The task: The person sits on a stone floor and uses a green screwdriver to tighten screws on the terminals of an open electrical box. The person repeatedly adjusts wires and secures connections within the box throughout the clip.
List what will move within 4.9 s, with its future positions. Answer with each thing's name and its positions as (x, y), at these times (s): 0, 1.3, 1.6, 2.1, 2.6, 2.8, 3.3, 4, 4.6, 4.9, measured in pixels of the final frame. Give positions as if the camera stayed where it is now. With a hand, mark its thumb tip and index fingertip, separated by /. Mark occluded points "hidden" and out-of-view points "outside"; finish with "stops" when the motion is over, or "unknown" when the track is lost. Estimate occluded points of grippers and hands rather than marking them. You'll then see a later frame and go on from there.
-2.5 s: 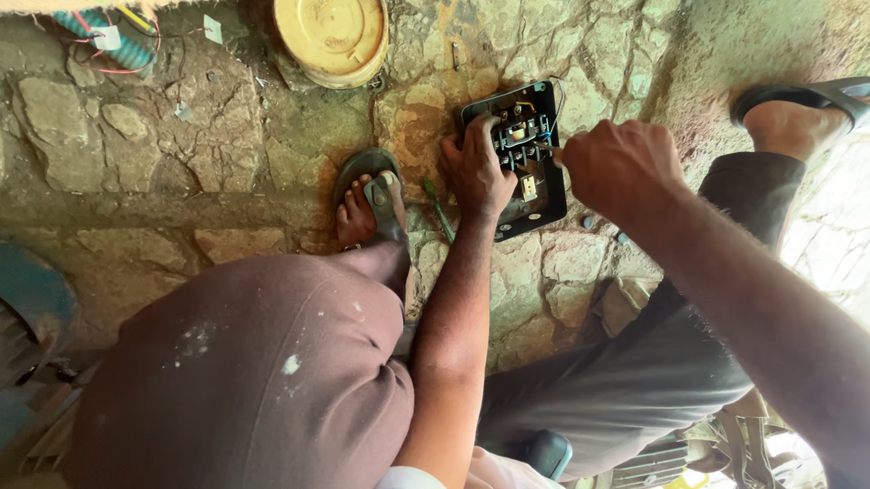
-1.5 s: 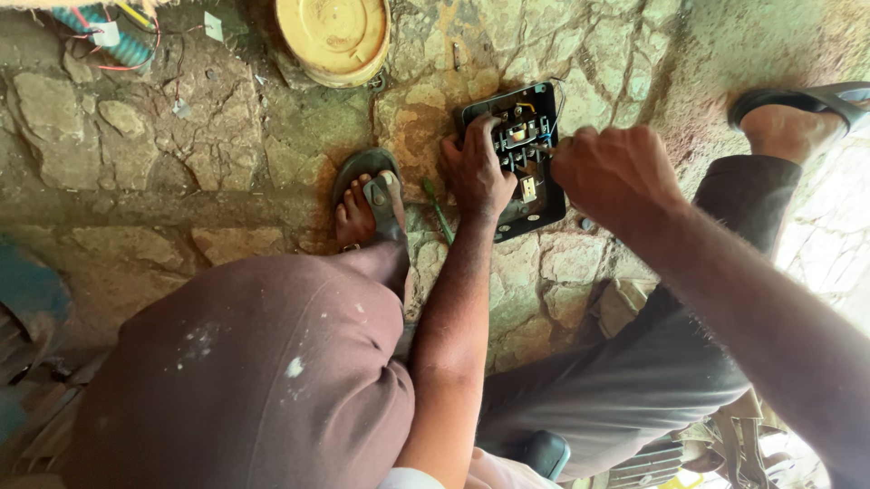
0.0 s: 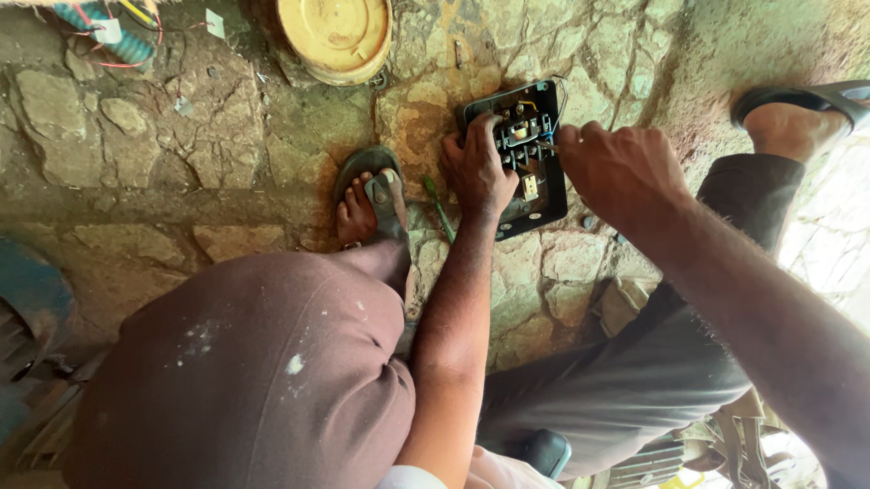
green-handled screwdriver: (556, 143) (564, 153) (568, 148) (570, 146) (572, 151) (570, 156) (565, 155) (556, 156) (563, 153) (566, 146)
right hand: (584, 152)/(585, 145) (594, 163)/(598, 160) (593, 174)/(586, 139) (581, 164)/(593, 144) (571, 167)/(599, 156) (569, 170)/(595, 160) (579, 179)/(573, 141) (572, 179)/(581, 159) (591, 159)/(595, 148) (580, 162)/(597, 153)

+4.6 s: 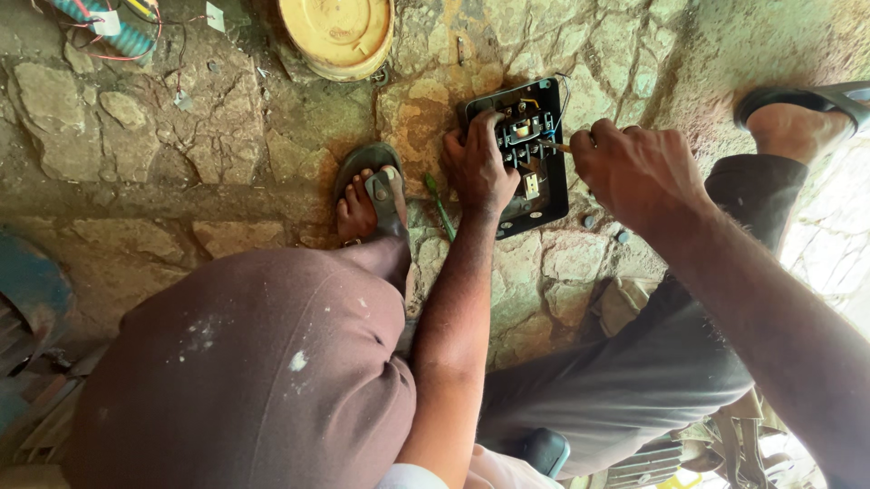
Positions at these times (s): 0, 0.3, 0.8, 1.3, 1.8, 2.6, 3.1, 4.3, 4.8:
right hand: (594, 154)/(598, 144) (583, 157)/(599, 148) (586, 154)/(590, 154) (595, 152)/(600, 146) (600, 163)/(575, 144) (606, 165)/(599, 146) (583, 164)/(608, 160) (584, 165)/(606, 160) (599, 152)/(600, 147)

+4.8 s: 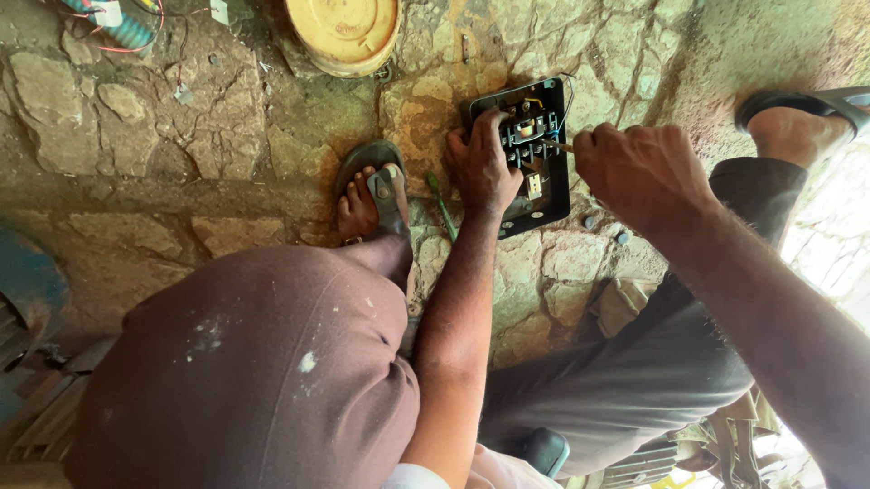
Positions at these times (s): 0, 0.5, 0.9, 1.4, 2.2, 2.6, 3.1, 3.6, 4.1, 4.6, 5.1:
green-handled screwdriver: (567, 148) (572, 149) (578, 152) (573, 151) (562, 147) (547, 147) (548, 146) (570, 147) (555, 148) (614, 193) (646, 229)
left hand: (505, 166)/(499, 114) (507, 166)/(499, 114) (507, 166)/(496, 115) (505, 167)/(498, 114) (503, 166)/(496, 114) (503, 161)/(499, 114) (498, 161)/(490, 112) (500, 162)/(492, 113) (498, 160)/(492, 110) (498, 168)/(492, 102) (503, 164)/(473, 114)
right hand: (603, 156)/(604, 151) (605, 166)/(597, 155) (597, 175)/(618, 177) (602, 165)/(594, 153) (593, 153)/(588, 143) (591, 142)/(600, 161) (591, 153)/(600, 157) (564, 158)/(583, 168) (573, 155)/(592, 164) (610, 201)/(629, 193) (644, 242)/(673, 235)

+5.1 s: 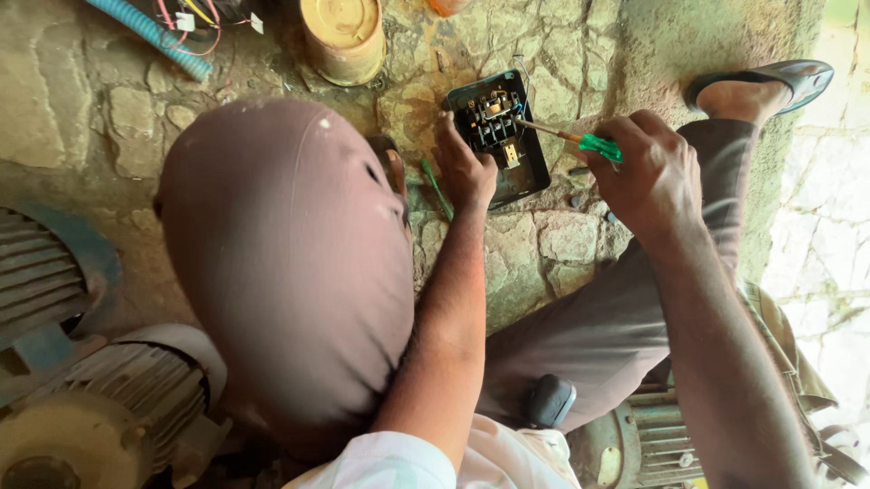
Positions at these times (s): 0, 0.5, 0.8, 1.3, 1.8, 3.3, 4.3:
green-handled screwdriver: (580, 140) (578, 125) (578, 109) (580, 71) (559, 75) (529, 112) (526, 108)
open black electrical box: (499, 140) (495, 128) (491, 120) (505, 107) (509, 107) (502, 119) (502, 118)
left hand: (474, 153)/(441, 110) (484, 154)/(446, 122) (490, 151)/(457, 123) (480, 138)/(445, 110) (491, 144)/(456, 105) (509, 126)/(493, 83) (512, 117)/(491, 87)
right hand: (581, 150)/(601, 139) (578, 120)/(617, 105) (574, 96)/(616, 74) (582, 72)/(619, 42) (556, 81)/(590, 46) (534, 115)/(567, 122) (528, 116)/(553, 113)

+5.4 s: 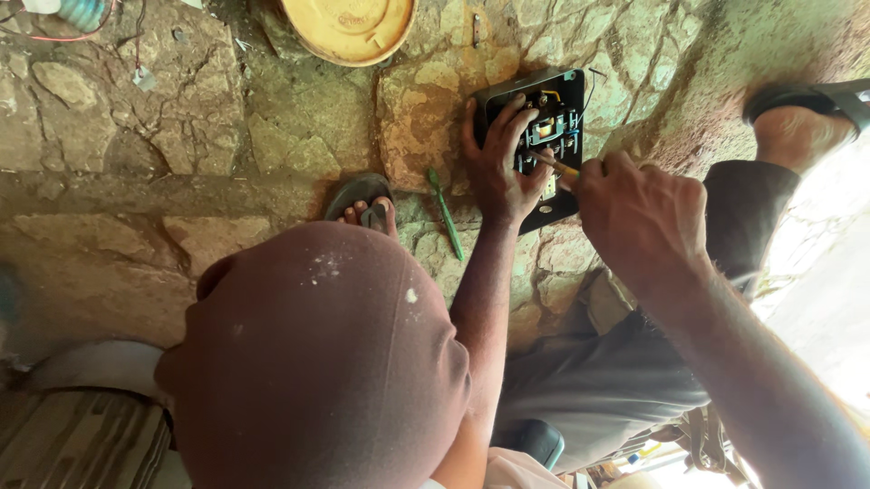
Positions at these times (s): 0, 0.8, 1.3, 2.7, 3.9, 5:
left hand: (546, 149)/(531, 108) (545, 147)/(524, 111) (547, 153)/(527, 116) (548, 152)/(528, 116) (547, 154)/(520, 111) (540, 155)/(514, 114)
right hand: (569, 181)/(602, 192) (569, 205)/(591, 186) (577, 191)/(609, 201) (583, 197)/(613, 217) (570, 196)/(594, 190) (572, 192)/(596, 200)

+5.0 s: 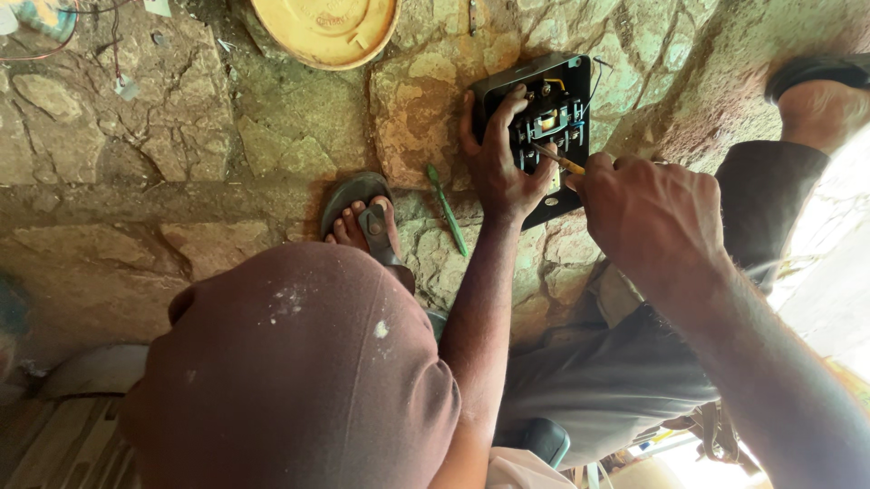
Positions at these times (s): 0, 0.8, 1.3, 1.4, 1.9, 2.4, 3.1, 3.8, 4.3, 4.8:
right hand: (580, 185)/(606, 192) (584, 185)/(591, 167) (577, 180)/(614, 193) (575, 180)/(613, 189) (570, 188)/(598, 167) (578, 180)/(604, 171) (588, 191)/(603, 160) (605, 188)/(583, 152) (595, 179)/(601, 178) (598, 185)/(607, 175)

